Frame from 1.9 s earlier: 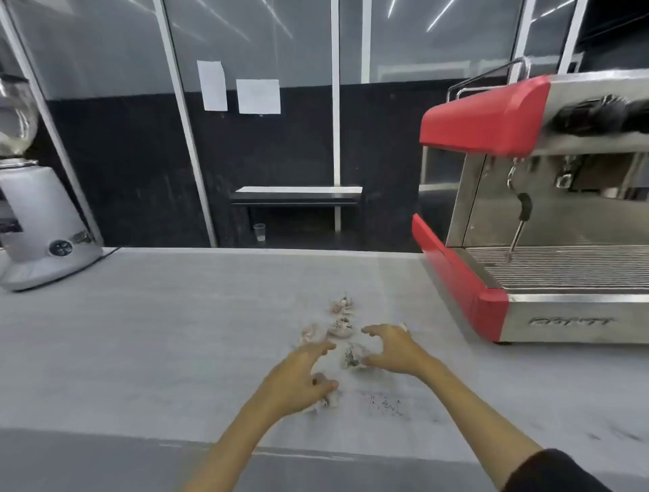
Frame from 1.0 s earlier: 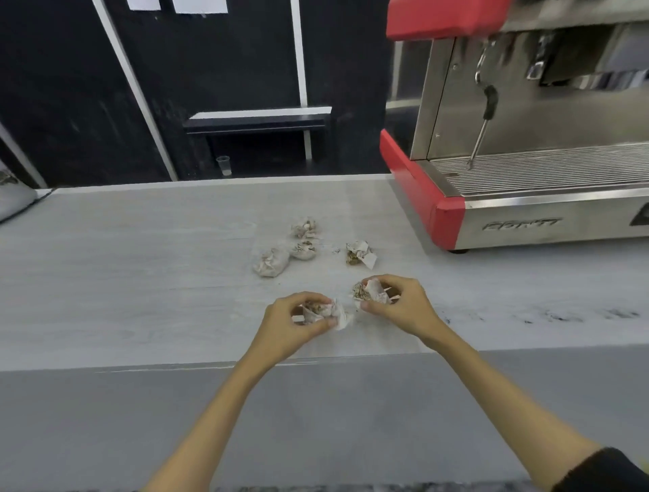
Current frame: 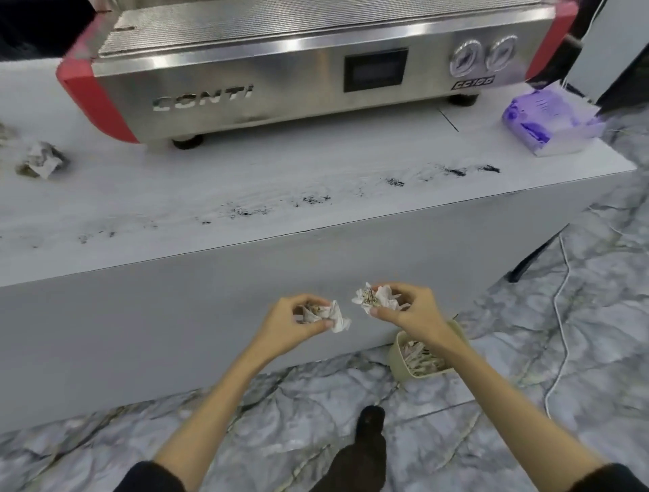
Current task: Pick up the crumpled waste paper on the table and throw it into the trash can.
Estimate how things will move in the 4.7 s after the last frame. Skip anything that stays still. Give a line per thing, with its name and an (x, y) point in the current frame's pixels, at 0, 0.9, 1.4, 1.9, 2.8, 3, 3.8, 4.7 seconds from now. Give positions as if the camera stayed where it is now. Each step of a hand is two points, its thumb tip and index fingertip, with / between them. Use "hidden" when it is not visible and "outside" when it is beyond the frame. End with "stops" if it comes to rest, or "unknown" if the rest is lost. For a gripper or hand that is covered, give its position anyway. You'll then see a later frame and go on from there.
crumpled paper wad: (324, 315) (448, 313) (426, 345) hidden hidden hidden hidden hidden
crumpled paper wad: (377, 297) (479, 299) (437, 343) hidden hidden hidden hidden hidden
crumpled paper wad: (41, 160) (41, 160) (41, 160) (41, 160) (41, 160) (41, 160) (25, 162) (72, 216)
left hand: (333, 324)/(333, 308) (457, 318)/(449, 308) (431, 348)/(418, 339) (426, 315)/(417, 312) outside outside outside outside
right hand: (368, 309)/(370, 291) (478, 307)/(476, 298) (434, 346)/(444, 345) (449, 317)/(441, 312) outside outside (5, 172)/(13, 147) (44, 239)/(49, 201)

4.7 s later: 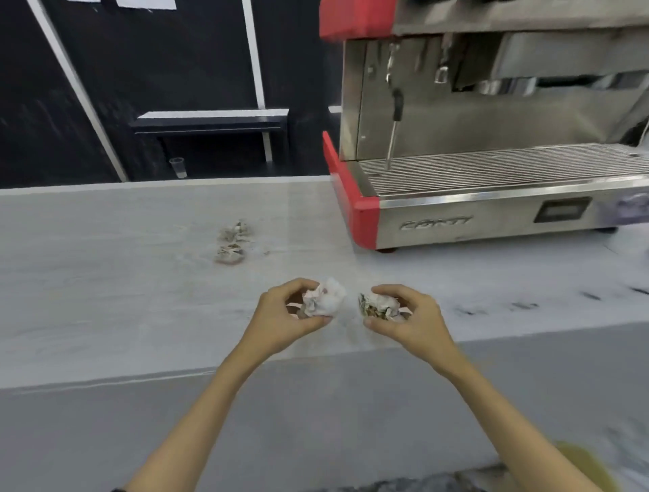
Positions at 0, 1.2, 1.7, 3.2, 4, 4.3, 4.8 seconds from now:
crumpled paper wad: (322, 299) (614, 396) (595, 443) hidden hidden hidden hidden
crumpled paper wad: (381, 305) (645, 390) (639, 438) hidden hidden hidden hidden
crumpled paper wad: (230, 254) (230, 254) (230, 254) (230, 254) (230, 254) (227, 248) (209, 250)
left hand: (331, 321)/(326, 297) (634, 417)/(617, 392) (610, 460)/(599, 442) (444, 374)/(430, 359) (225, 252)/(216, 230) (232, 250)/(232, 230) (212, 249)/(213, 240)
right hand: (364, 322)/(369, 292) (645, 407)/(635, 383) (633, 451)/(632, 431) (494, 366)/(483, 352) (244, 226)/(243, 208) (237, 229)/(235, 208) (234, 231)/(228, 222)

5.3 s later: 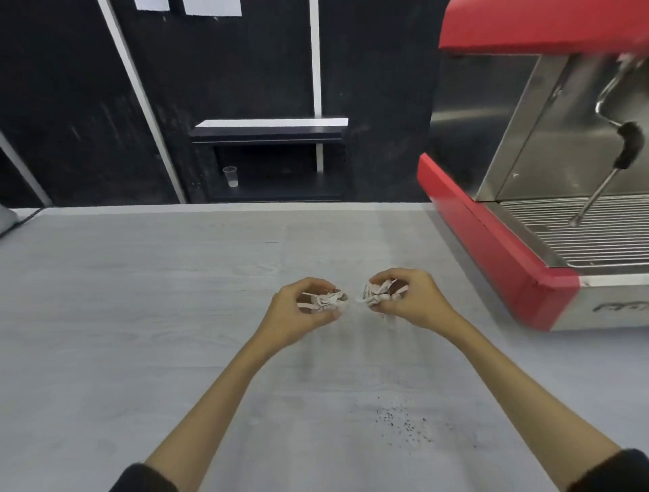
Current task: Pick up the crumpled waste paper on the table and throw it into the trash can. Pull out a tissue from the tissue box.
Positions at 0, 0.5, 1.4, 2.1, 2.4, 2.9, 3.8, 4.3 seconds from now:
crumpled paper wad: (323, 300) (572, 419) outside outside outside hidden hidden hidden
crumpled paper wad: (382, 292) outside outside outside outside hidden hidden hidden
left hand: (342, 310)/(337, 290) (618, 453)/(609, 418) outside outside outside outside outside outside
right hand: (370, 308)/(370, 287) outside outside outside outside outside outside outside

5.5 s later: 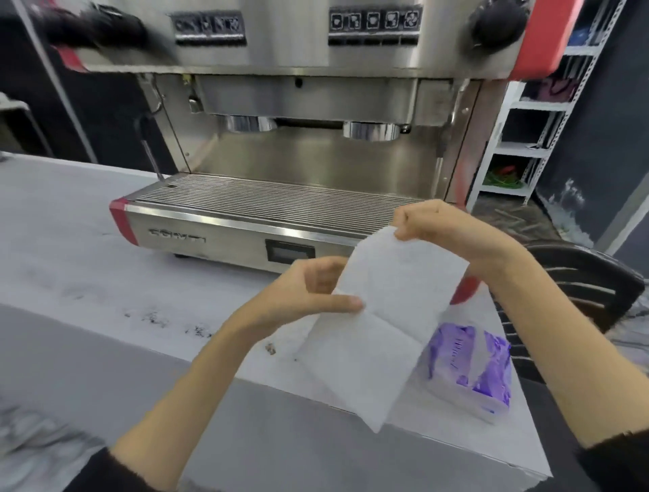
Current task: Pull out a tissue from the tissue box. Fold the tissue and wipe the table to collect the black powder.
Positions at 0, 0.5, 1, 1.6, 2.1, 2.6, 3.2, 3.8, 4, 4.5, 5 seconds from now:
white tissue: (383, 320) (100, 290) outside (24, 208) (17, 181) (22, 172) (86, 195) (101, 204) stops
left hand: (363, 305)/(370, 271) (93, 283)/(109, 260) outside/(15, 237) (12, 201)/(21, 197) (9, 181)/(13, 177) (22, 169)/(23, 165) (83, 191)/(89, 190) (92, 201)/(100, 203) (94, 199)/(99, 201) (97, 197)/(106, 199) (93, 204)/(99, 205)
right hand: (387, 232)/(407, 232) (105, 260)/(108, 264) outside (37, 200)/(39, 198) (39, 186)/(33, 177) (30, 172)/(43, 166) (99, 193)/(93, 190) (109, 203)/(110, 206) stops

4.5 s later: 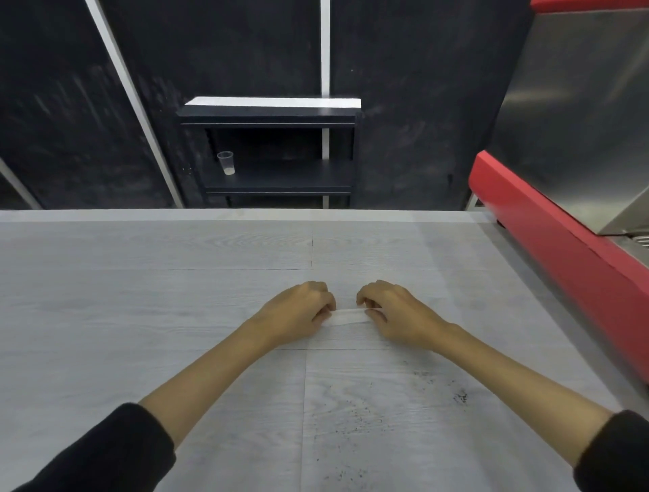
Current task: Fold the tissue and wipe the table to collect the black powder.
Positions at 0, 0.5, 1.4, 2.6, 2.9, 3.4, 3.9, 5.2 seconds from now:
white tissue: (348, 317) (351, 322) (380, 364) (454, 337) (464, 365) (425, 448) (311, 356) (329, 431)
left hand: (329, 305)/(333, 302) (333, 322)/(335, 319) (351, 347)/(364, 352) (426, 325)/(436, 328) (436, 350)/(445, 355) (385, 423)/(402, 432) (283, 364)/(292, 357) (294, 449)/(307, 437)
right hand: (371, 306)/(363, 307) (373, 316)/(362, 316) (413, 358)/(397, 362) (488, 339)/(470, 336) (507, 373)/(483, 367) (463, 455)/(443, 454) (344, 339)/(325, 344) (358, 404)/(337, 411)

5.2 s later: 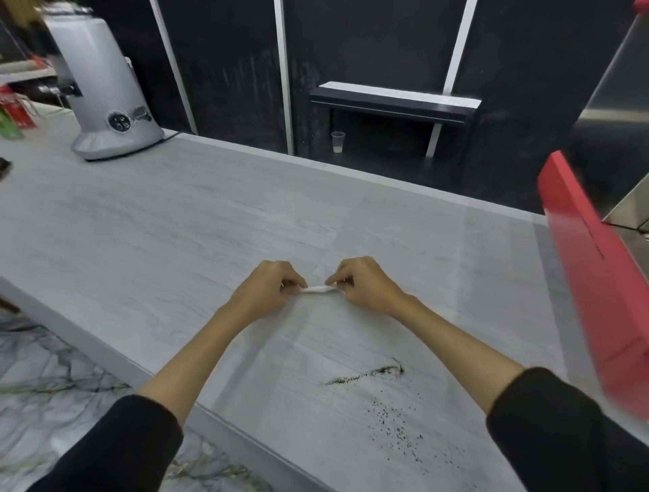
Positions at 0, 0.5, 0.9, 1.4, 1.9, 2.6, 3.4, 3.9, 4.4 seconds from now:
white tissue: (318, 289) (329, 372) (340, 277) (369, 371) (323, 316) (303, 348) (314, 374) (288, 361) (309, 389)
left hand: (294, 287)/(304, 286) (302, 367)/(315, 368) (317, 275)/(325, 274) (345, 367)/(356, 369) (298, 316)/(308, 314) (280, 348)/(289, 347) (295, 385)/(302, 376) (263, 369)/(271, 366) (287, 402)/(294, 396)
right hand: (344, 282)/(329, 282) (358, 364)/(339, 369) (364, 271)/(353, 272) (400, 365)/(380, 365) (355, 312)/(338, 315) (332, 335)/(318, 338) (335, 363)/(324, 361) (324, 337)/(306, 346) (337, 366)/(321, 373)

